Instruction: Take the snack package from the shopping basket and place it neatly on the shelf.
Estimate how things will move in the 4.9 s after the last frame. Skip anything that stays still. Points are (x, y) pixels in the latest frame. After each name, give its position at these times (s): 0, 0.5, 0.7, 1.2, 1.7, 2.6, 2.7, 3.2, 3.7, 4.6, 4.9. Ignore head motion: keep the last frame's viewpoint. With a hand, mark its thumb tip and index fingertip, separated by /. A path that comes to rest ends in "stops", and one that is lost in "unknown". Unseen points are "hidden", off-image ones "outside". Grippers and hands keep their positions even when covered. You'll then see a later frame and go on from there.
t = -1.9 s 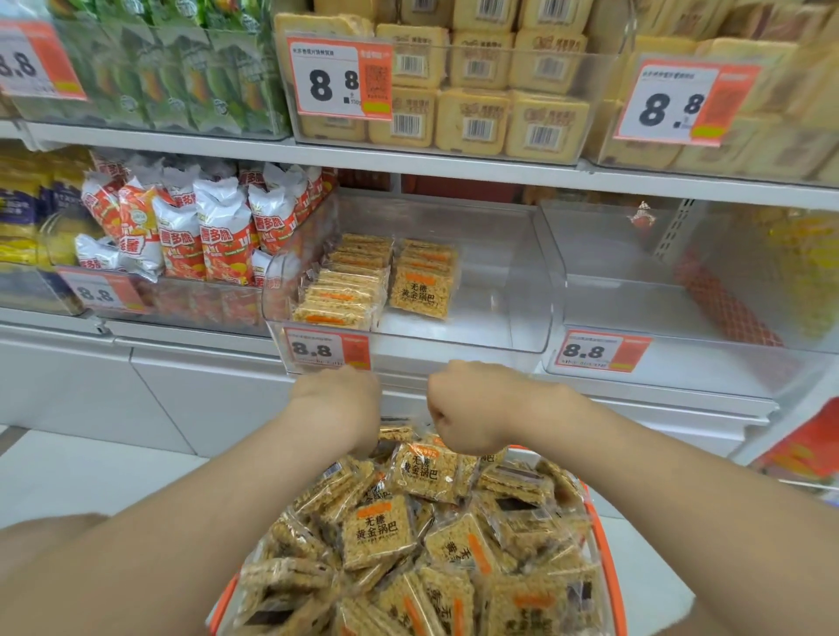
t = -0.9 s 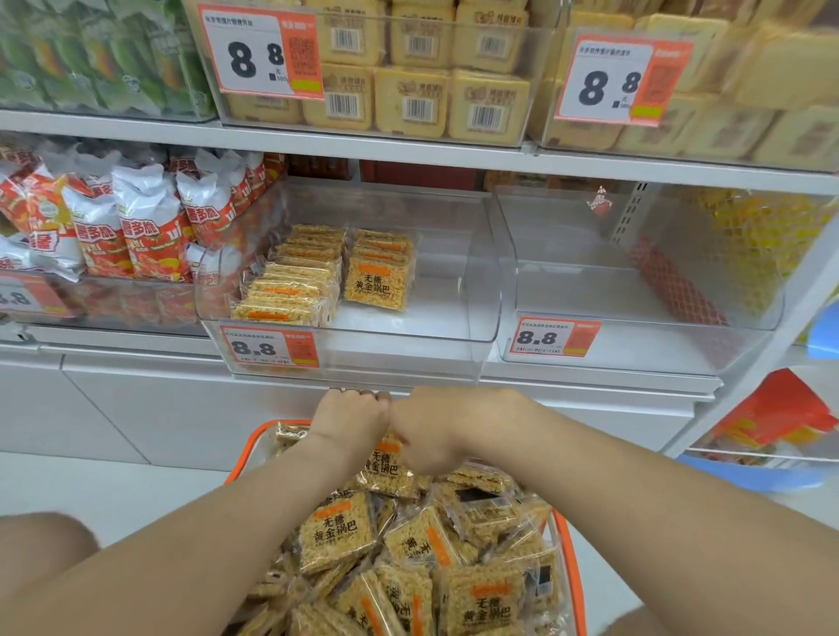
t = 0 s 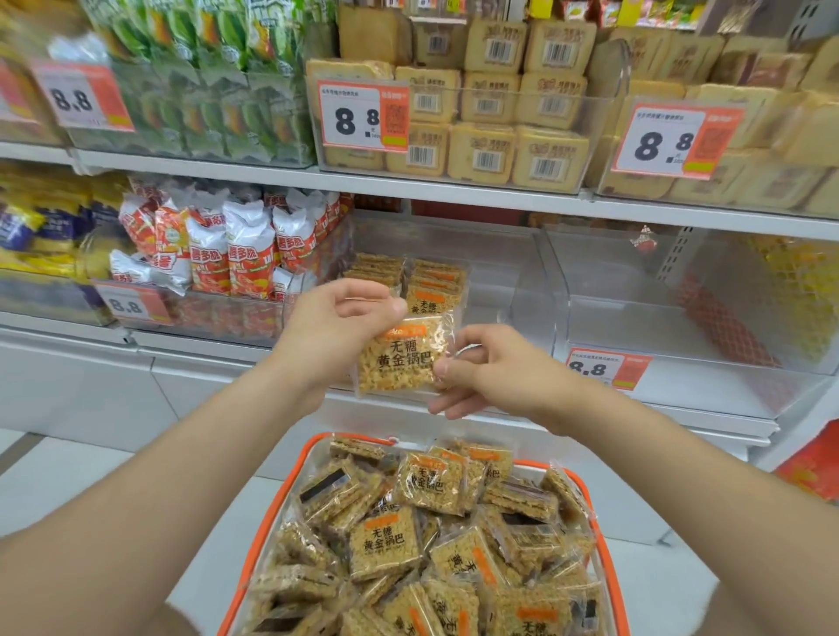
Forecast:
rice cracker pack with orange label: (405, 354) (412, 325) (425, 295) (440, 317) (427, 312) stops
rice cracker pack with orange label: (465, 561) (465, 561) (465, 561) (465, 561) (465, 561) (465, 561) (465, 561) (465, 561) (473, 569) (452, 420) (440, 398)
left hand: (406, 301)/(396, 297) (381, 263)/(384, 289) (380, 265)/(377, 309) (397, 320)/(382, 311) (402, 319)/(388, 315) (395, 317)/(394, 310) (402, 316)/(400, 301) (447, 499)/(430, 494) (466, 607)/(471, 570) (444, 387)/(442, 379) (422, 352)/(426, 349)
right hand: (439, 367)/(444, 366) (435, 317)/(448, 303) (451, 290)/(457, 272) (454, 310)/(468, 296) (444, 307)/(456, 295) (471, 302)/(476, 304) (476, 297)/(471, 289) (501, 463)/(518, 473) (507, 482)/(517, 488) (473, 460)/(493, 442) (447, 393)/(460, 391)

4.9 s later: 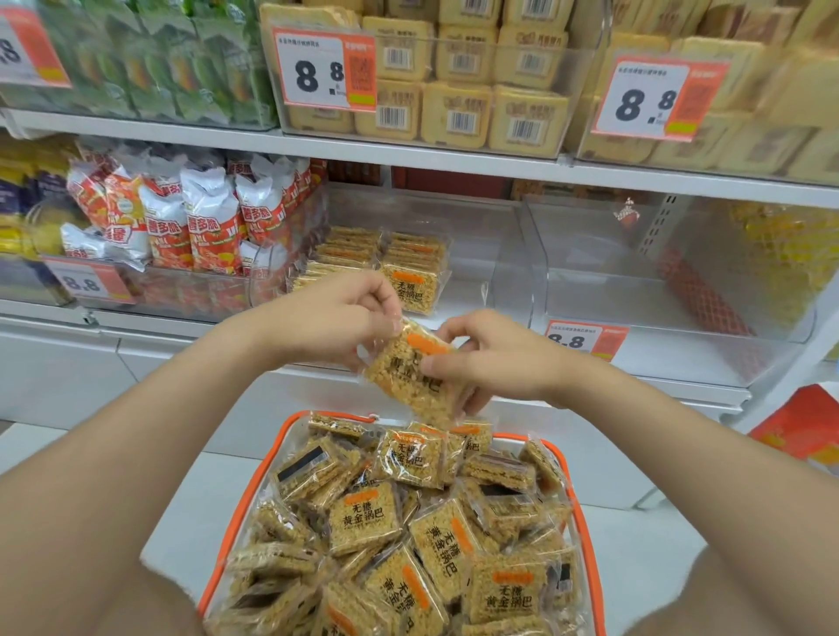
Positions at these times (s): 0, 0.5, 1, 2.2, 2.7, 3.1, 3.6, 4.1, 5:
rice cracker pack with orange label: (416, 372) (424, 276) (404, 297) (409, 303) (409, 303) (409, 303) hidden hidden hidden
rice cracker pack with orange label: (350, 616) hidden hidden outside (391, 581) (374, 441) (392, 330) (409, 306) (407, 308)
left hand: (395, 325)/(399, 322) (357, 307)/(341, 310) (371, 314)/(338, 322) outside/(388, 627) (404, 535)/(410, 523) (414, 381)/(397, 396) (357, 252)/(371, 284) (354, 297)/(355, 297) (383, 320)/(365, 330)
right hand: (421, 367)/(435, 365) (431, 276)/(440, 260) (435, 294)/(425, 304) (454, 470)/(468, 482) (442, 481)/(462, 476) (405, 443)/(390, 395) (402, 294)/(420, 307) (412, 297)/(434, 295) (429, 286)/(422, 295)

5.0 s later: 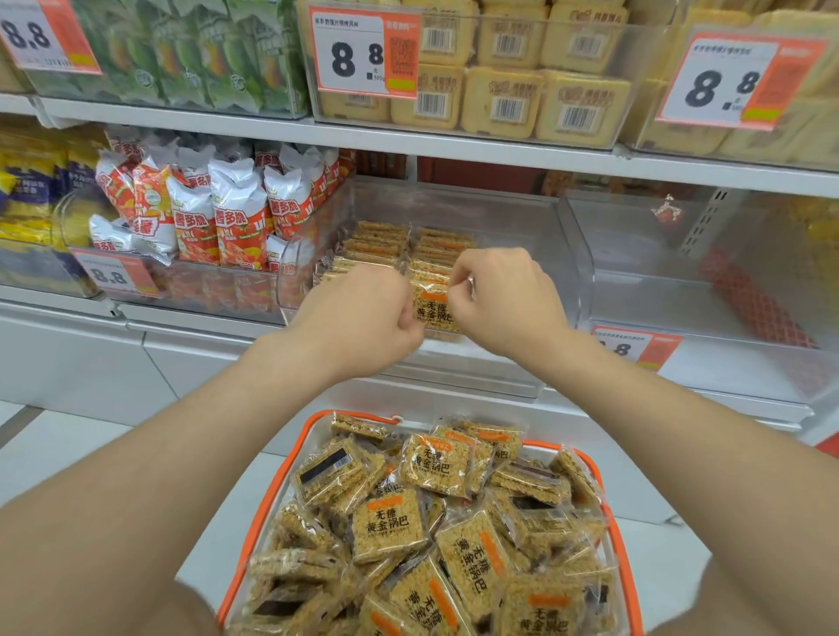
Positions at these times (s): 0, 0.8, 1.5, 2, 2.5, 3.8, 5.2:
rice cracker pack with orange label: (388, 523) (414, 524) (439, 466) (443, 403) (464, 245) (427, 314) (427, 314)
rice cracker pack with orange label: (435, 464) (435, 464) (435, 464) (435, 464) (435, 464) (435, 464) (454, 469)
left hand: (415, 320)/(397, 331) (382, 558)/(393, 497) (412, 509)/(430, 432) (421, 454)/(447, 370) (391, 304)/(375, 286) (411, 365)/(385, 373) (459, 456)/(460, 443)
right hand: (464, 285)/(456, 295) (474, 468)/(465, 470) (477, 451)/(481, 436) (468, 411)/(467, 405) (486, 252)/(477, 239) (457, 324)/(441, 336) (468, 446)/(469, 409)

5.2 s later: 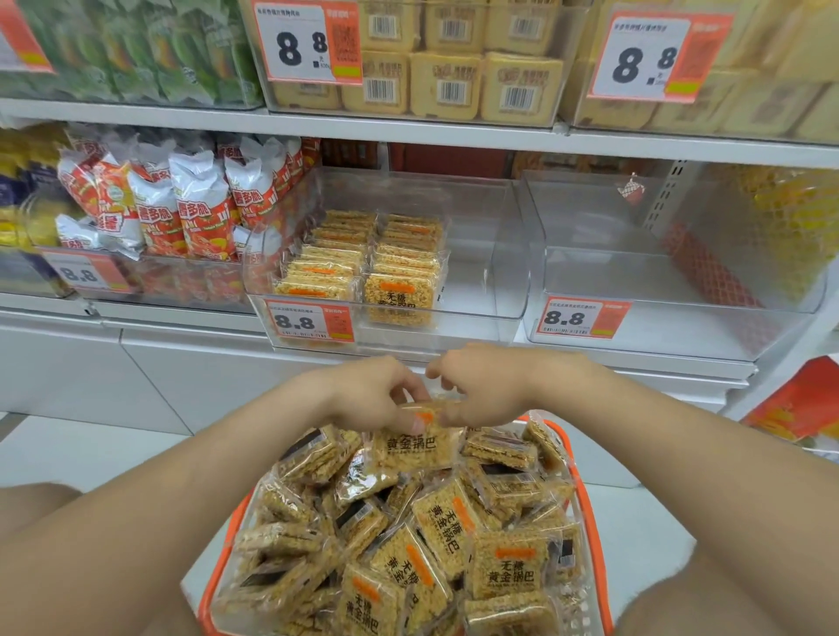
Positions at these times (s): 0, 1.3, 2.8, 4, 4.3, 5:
rice cracker pack with orange label: (422, 439) (396, 300) (399, 315) (399, 315) hidden hidden
rice cracker pack with orange label: (450, 525) (450, 525) (451, 533) (407, 264) (398, 300) (392, 327)
left hand: (426, 426)/(428, 416) (332, 321)/(358, 279) (458, 508)/(451, 482) (322, 252)/(340, 276) (319, 303)/(344, 276) (351, 327)/(370, 292)
right hand: (433, 416)/(436, 384) (421, 285)/(415, 281) (473, 432)/(497, 442) (451, 245)/(428, 256) (429, 274)/(420, 282) (440, 292)/(433, 316)

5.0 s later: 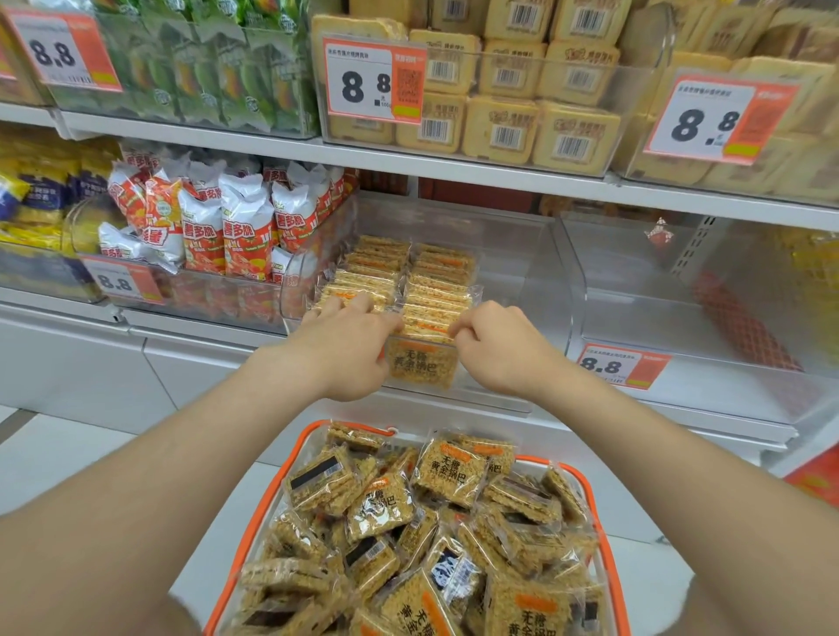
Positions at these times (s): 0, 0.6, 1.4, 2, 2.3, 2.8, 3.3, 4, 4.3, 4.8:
rice cracker pack with orange label: outside outside (438, 559) (426, 369) (434, 349) (440, 329) (437, 350) (440, 359) (436, 363) (419, 358)
left hand: (383, 358)/(403, 322) (415, 534)/(412, 534) (442, 538)/(443, 506) (423, 305)/(409, 345) (415, 298)/(403, 347) (378, 308)/(398, 312) (386, 313)/(399, 313) (400, 325)/(385, 317) (401, 325)/(399, 314) (407, 300)/(397, 309)
right hand: (476, 329)/(466, 352) (512, 486)/(532, 507) (486, 531)/(481, 485) (440, 353)/(447, 331) (451, 326)/(460, 295) (455, 328)/(454, 298) (448, 313)/(466, 325) (432, 334)/(475, 337) (433, 345)/(456, 346) (421, 342)/(450, 342)

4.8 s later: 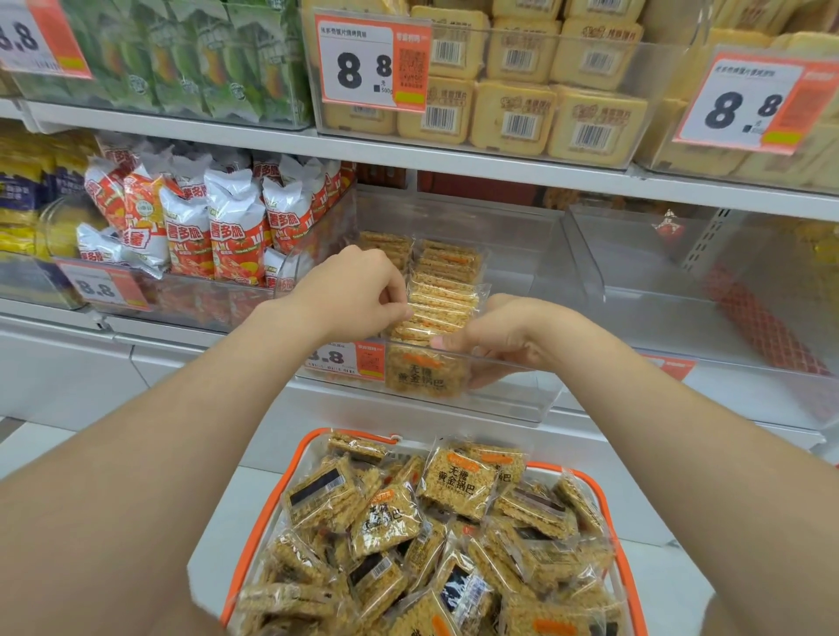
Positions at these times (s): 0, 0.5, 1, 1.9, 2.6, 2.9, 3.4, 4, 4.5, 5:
rice cracker pack with orange label: (425, 622) (425, 622) (425, 622) (425, 622) (425, 622) (425, 622) (428, 594) (440, 438) (493, 248) (494, 245)
left hand: (412, 305)/(402, 315) (411, 312)/(389, 278) (413, 323)/(417, 287) (412, 312)/(417, 287) (464, 465)/(450, 470) (446, 629)/(473, 585) (437, 603)/(441, 561) (423, 416)/(441, 418) (431, 290)/(422, 299) (455, 312)/(438, 275)
right hand: (429, 351)/(458, 349) (451, 296)/(456, 287) (467, 264)/(474, 266) (459, 289)/(468, 305) (536, 480)/(555, 503) (529, 524)/(554, 537) (522, 520)/(546, 530) (471, 433)/(481, 438) (513, 265)/(528, 254) (520, 256)/(521, 219)

